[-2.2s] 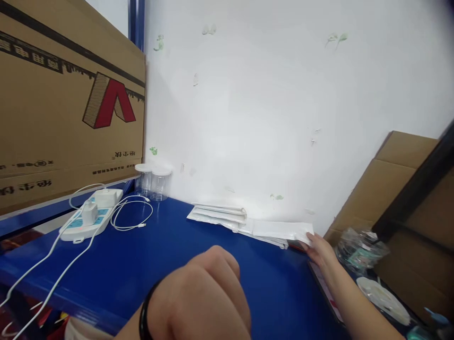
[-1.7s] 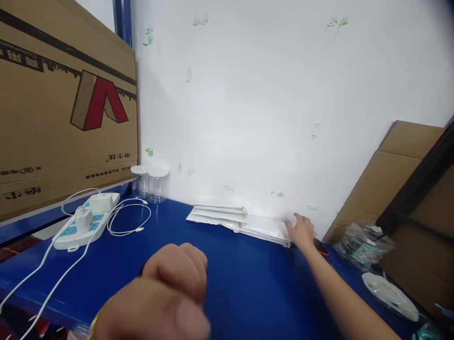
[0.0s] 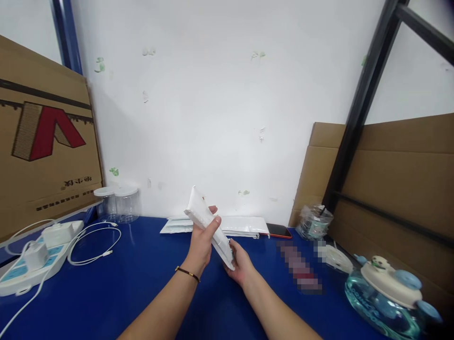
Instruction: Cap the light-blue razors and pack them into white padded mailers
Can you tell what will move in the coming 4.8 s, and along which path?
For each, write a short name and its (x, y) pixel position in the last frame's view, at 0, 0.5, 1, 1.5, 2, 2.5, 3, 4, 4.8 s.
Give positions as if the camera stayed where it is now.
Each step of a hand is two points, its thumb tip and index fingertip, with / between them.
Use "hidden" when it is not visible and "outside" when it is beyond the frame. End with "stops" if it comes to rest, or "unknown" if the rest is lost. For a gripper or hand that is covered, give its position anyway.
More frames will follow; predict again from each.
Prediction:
white padded mailer: (210, 228) (215, 223) (187, 239) (201, 228) (193, 226) (178, 222) (154, 215) (182, 243) (159, 257)
left hand: (218, 216)/(209, 204) (223, 214)/(216, 200) (192, 225)/(188, 218) (213, 220)/(207, 207) (195, 212)/(194, 205) (182, 211)/(182, 203) (152, 204)/(159, 195) (165, 222)/(175, 218) unknown

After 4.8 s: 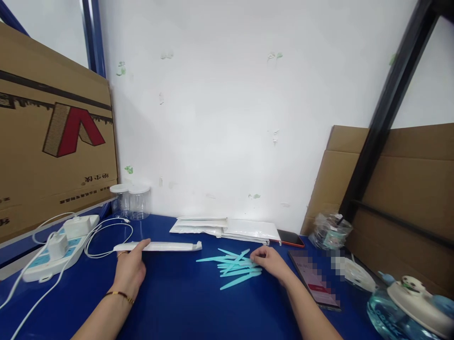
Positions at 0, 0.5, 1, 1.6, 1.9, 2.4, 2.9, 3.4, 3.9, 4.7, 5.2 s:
white padded mailer: (168, 255) (152, 263) (155, 240) stops
light-blue razor: hidden hidden hidden (228, 264) (227, 248) (218, 245) (216, 244) (216, 244) (216, 244) hidden hidden
light-blue razor: hidden hidden hidden hidden (225, 275) (225, 275) (225, 275) (225, 275) (223, 257) hidden hidden
light-blue razor: hidden hidden hidden hidden hidden hidden hidden hidden (228, 268) (225, 260) (217, 246)
right hand: (252, 258)/(251, 257) (243, 288)/(235, 247) (235, 273)/(230, 253) (242, 274)/(240, 269) (242, 253)/(241, 256) (240, 249)/(239, 247) (225, 253)/(229, 258) (240, 250)/(240, 252) (235, 259)/(238, 259) (238, 262)/(240, 261) (246, 265)/(246, 263)

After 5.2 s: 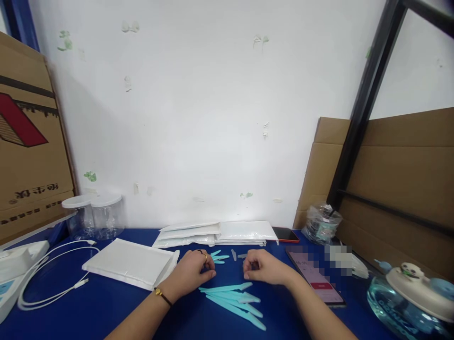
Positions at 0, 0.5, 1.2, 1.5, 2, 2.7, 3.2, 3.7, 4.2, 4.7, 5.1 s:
light-blue razor: (227, 288) (207, 258) hidden hidden hidden hidden hidden hidden hidden hidden hidden
light-blue razor: (231, 295) (231, 295) (222, 284) (205, 256) hidden hidden hidden hidden hidden hidden hidden
light-blue razor: hidden hidden (227, 292) (227, 292) (224, 287) (208, 262) hidden hidden hidden hidden hidden
light-blue razor: (233, 301) (233, 301) (233, 301) (233, 301) (233, 301) (232, 301) (208, 267) (216, 273) stops
light-blue razor: (237, 311) (237, 311) (237, 311) (237, 311) (237, 311) (237, 311) (237, 311) (229, 296) (220, 288) (219, 295) (219, 295)
clear razor cap: hidden hidden hidden hidden hidden hidden hidden (245, 297) (250, 278) (252, 265) (250, 267)
left hand: (214, 272)/(213, 271) (207, 263)/(206, 265) (216, 284)/(214, 285) (203, 261)/(203, 263) (218, 291)/(216, 287) (221, 297)/(221, 289) (204, 268)/(204, 271) (222, 299)/(221, 293) (211, 289)/(209, 291) (211, 303)/(210, 296) (211, 301)/(209, 297)
right hand: (246, 277)/(246, 273) (244, 264)/(243, 263) (248, 287)/(244, 284) (246, 263)/(244, 262) (244, 295)/(244, 289) (255, 310)/(253, 299) (249, 268)/(247, 268) (249, 309)/(247, 298) (257, 284)/(256, 283) (261, 264)/(255, 265) (257, 270)/(252, 270)

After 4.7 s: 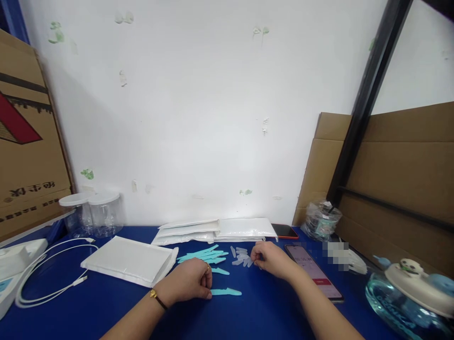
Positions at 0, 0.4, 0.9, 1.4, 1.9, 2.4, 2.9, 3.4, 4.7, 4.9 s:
light-blue razor: (215, 270) (215, 270) (215, 270) (215, 270) (212, 270) (218, 275) (218, 277) (220, 279) (218, 285) (218, 286)
clear razor cap: (251, 262) (249, 265) (248, 275) (235, 283) (240, 290) stops
clear razor cap: hidden hidden hidden hidden (259, 261) (239, 274) (237, 274) (233, 278) hidden hidden
left hand: (210, 299)/(209, 293) (210, 298)/(208, 294) (208, 291)/(208, 288) (210, 292)/(210, 289) (208, 272)/(210, 269) (212, 279)/(212, 281) (212, 280)/(212, 281) (217, 282)/(218, 283) (215, 270)/(218, 277) (219, 277)/(224, 284)
right hand: (260, 261)/(254, 262) (256, 267)/(251, 267) (254, 279)/(246, 277) (240, 292)/(241, 289) (267, 256)/(258, 257) (248, 277)/(246, 275) (242, 280)/(243, 277) (234, 283)/(236, 280) (237, 268)/(236, 271) (235, 275)/(234, 280)

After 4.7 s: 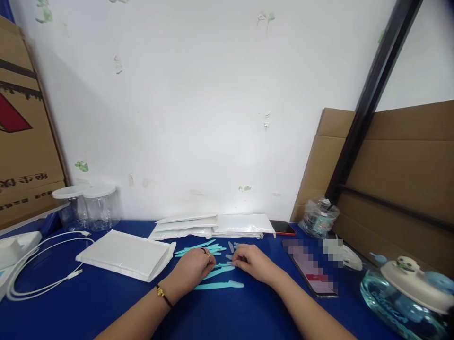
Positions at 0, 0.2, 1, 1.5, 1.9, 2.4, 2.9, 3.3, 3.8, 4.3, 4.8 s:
left hand: (213, 265)/(215, 272) (216, 272)/(221, 278) (203, 246)/(203, 252) (208, 249)/(208, 255) (205, 255)/(204, 254) (193, 254)/(193, 260) (206, 243)/(203, 254) (210, 245)/(199, 262) (216, 260)/(207, 273) (198, 254)/(197, 259) (210, 249)/(205, 263)
right hand: (234, 263)/(233, 266) (232, 270)/(231, 275) (237, 255)/(236, 256) (236, 247)/(235, 251) (245, 246)/(242, 249) (246, 255)/(242, 257) (245, 240)/(243, 242) (246, 238)/(243, 240) (239, 251)/(236, 253) (246, 254)/(242, 257) (242, 245)/(239, 247)

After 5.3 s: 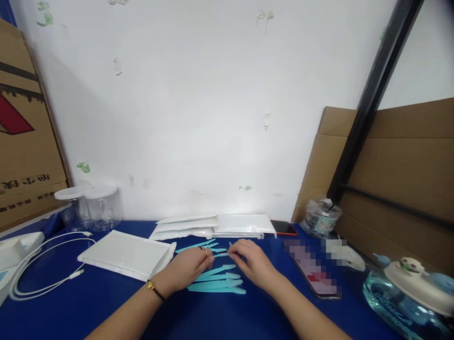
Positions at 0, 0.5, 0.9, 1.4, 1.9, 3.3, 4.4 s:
left hand: (215, 257)/(209, 271) (201, 255)/(206, 253) (201, 252)/(200, 257) (201, 256)/(203, 259) (204, 255)/(206, 255) (199, 252)/(200, 257) (207, 258)/(209, 261)
right hand: (234, 254)/(229, 257) (235, 250)/(233, 247) (240, 252)/(237, 255) (234, 256)/(231, 259) (242, 250)/(237, 252) (231, 254)/(233, 255) (231, 257)/(230, 259)

